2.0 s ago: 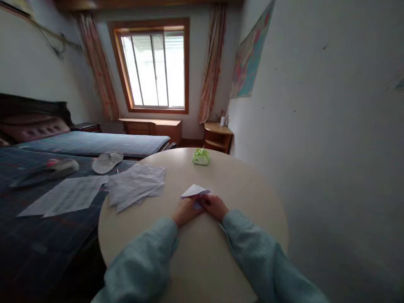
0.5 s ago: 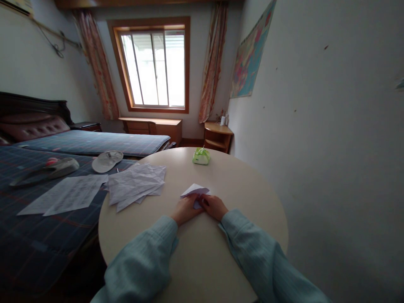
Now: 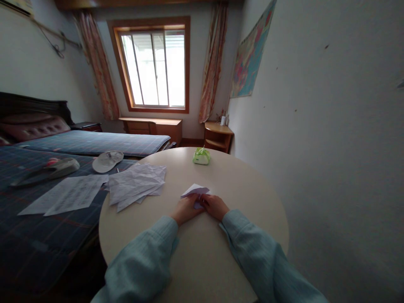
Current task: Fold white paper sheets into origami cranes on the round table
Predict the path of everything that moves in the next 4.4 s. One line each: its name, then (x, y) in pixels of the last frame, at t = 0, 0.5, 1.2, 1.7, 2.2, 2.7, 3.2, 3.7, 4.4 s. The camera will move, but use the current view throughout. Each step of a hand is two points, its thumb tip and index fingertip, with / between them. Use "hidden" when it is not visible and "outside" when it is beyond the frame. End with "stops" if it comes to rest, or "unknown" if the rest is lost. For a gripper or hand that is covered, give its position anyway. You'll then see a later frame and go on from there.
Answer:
left hand: (204, 209)/(202, 200) (204, 209)/(202, 200) (200, 201)/(201, 198) (196, 200)/(196, 194) (192, 194)/(192, 193) (192, 193)/(192, 194) (196, 197)/(193, 195) (196, 200)/(197, 195) (197, 198)/(197, 197)
right hand: (202, 202)/(197, 199) (202, 202)/(200, 200) (202, 201)/(203, 197) (198, 203)/(205, 205) (197, 206)/(202, 204) stops

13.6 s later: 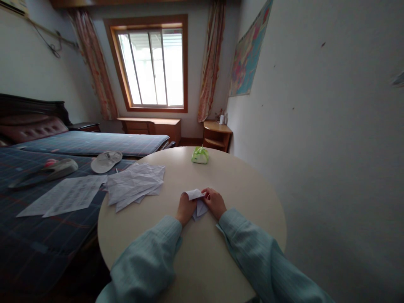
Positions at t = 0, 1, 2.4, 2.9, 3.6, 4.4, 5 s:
partly folded white origami paper: (198, 201) (200, 202) (198, 204) (194, 213) (196, 199) (201, 196) (204, 195)
left hand: (197, 197)/(199, 197) (194, 196)/(195, 196) (197, 191)/(190, 179) (196, 190)/(195, 188) (189, 190)/(186, 183) (191, 198)/(193, 194) (198, 201)/(199, 196)
right hand: (202, 196)/(201, 194) (205, 194)/(205, 196) (202, 195)/(202, 200) (197, 200)/(199, 205) (203, 197)/(204, 199) (207, 195)/(207, 195) (211, 192)/(211, 192)

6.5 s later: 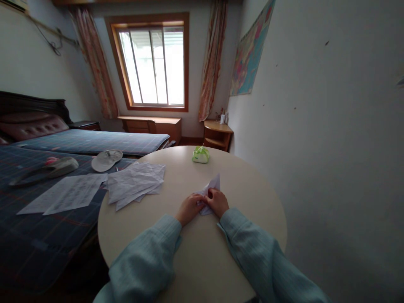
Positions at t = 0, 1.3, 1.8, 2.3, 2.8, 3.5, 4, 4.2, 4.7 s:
partly folded white origami paper: (208, 194) (209, 194) (210, 193) (208, 195) (208, 195) (209, 197) (206, 205) (205, 207) (204, 209)
left hand: (203, 205)/(208, 204) (200, 210)/(201, 210) (203, 203)/(210, 196) (205, 204)/(211, 204) (204, 206)/(212, 208) (204, 207)/(211, 207) (197, 198)/(198, 191) (199, 200)/(200, 199) (197, 201)/(198, 199)
right hand: (205, 196)/(207, 196) (209, 194)/(210, 190) (209, 194)/(210, 190) (209, 195)/(209, 190) (212, 195)/(211, 190) (211, 195)/(216, 182) (206, 196)/(209, 183) (203, 200)/(204, 187) (201, 200)/(200, 190)

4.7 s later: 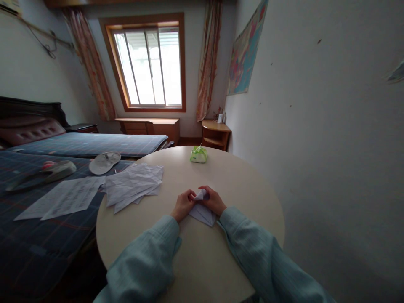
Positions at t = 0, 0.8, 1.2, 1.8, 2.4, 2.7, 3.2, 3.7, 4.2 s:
left hand: (196, 201)/(197, 198) (201, 197)/(202, 194) (202, 198)/(202, 192) (198, 194)/(201, 192) (195, 192)/(198, 194) (194, 192)/(198, 193) (197, 192)/(199, 188) stops

